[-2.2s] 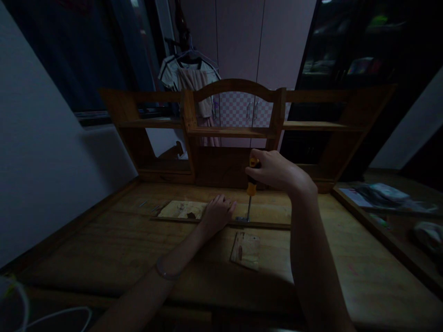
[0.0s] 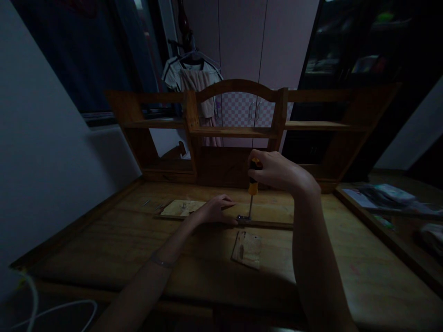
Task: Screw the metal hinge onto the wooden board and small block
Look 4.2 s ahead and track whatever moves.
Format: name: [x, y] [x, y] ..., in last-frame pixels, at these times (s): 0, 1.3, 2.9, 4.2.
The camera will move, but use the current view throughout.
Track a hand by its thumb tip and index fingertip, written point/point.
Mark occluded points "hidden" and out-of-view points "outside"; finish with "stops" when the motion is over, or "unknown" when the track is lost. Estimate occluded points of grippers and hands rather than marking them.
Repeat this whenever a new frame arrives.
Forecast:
yellow and black screwdriver: [253, 185] [249, 174] hidden [309, 252]
left hand: [234, 225]/[237, 204] [234, 224]/[237, 203] [161, 206]/[164, 205] [235, 232]/[236, 224]

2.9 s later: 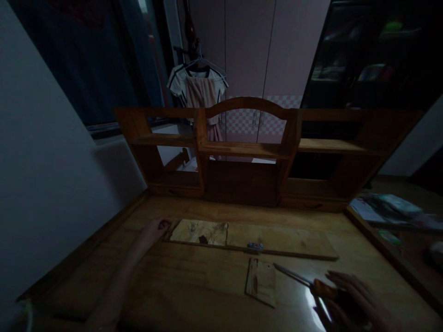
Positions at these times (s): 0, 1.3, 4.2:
small wooden block: [262, 281] [265, 280] [256, 269]
left hand: [169, 225]/[171, 223] [250, 265]/[249, 252] [170, 223]/[169, 221]

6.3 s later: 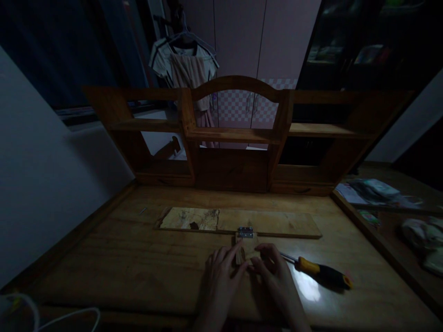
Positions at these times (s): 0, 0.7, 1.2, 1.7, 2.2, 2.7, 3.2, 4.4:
yellow and black screwdriver: [309, 267] [298, 244] [288, 224] [259, 220] stops
left hand: [244, 263]/[242, 243] [239, 264]/[243, 250] [239, 265]/[243, 248] [238, 264]/[234, 238] [244, 264]/[236, 236] [243, 265]/[235, 237] [241, 262]/[239, 237] [245, 262]/[240, 240]

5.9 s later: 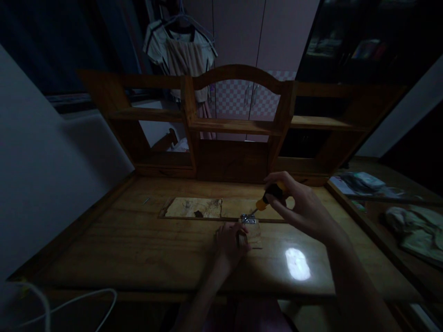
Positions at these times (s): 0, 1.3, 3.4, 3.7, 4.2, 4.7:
yellow and black screwdriver: [264, 201] [258, 202] [260, 194] [256, 194] stops
left hand: [249, 247]/[246, 233] [250, 247]/[246, 235] [253, 243]/[247, 226] [252, 243]/[247, 225] [254, 243]/[244, 218] [256, 247]/[246, 218]
right hand: [271, 201]/[267, 185] [262, 197]/[259, 187] [264, 192]/[261, 171] [260, 191]/[256, 170] [260, 192]/[257, 171] [259, 195]/[257, 167]

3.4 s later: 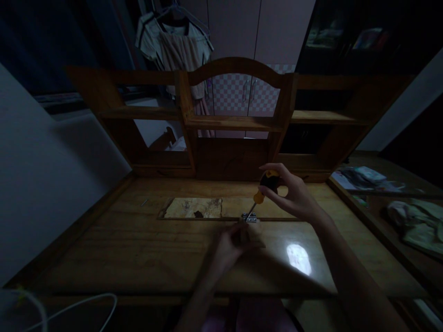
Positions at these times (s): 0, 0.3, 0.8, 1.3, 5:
yellow and black screwdriver: [261, 195] [257, 195] [258, 196] [257, 196] [273, 229]
left hand: [255, 244]/[248, 226] [254, 244]/[248, 226] [256, 245]/[245, 219] [258, 248]/[247, 218] [147, 198]/[145, 199]
right hand: [265, 192]/[262, 170] [261, 192]/[256, 169] [261, 192]/[258, 171] [260, 196]/[257, 166] [262, 237]/[265, 233]

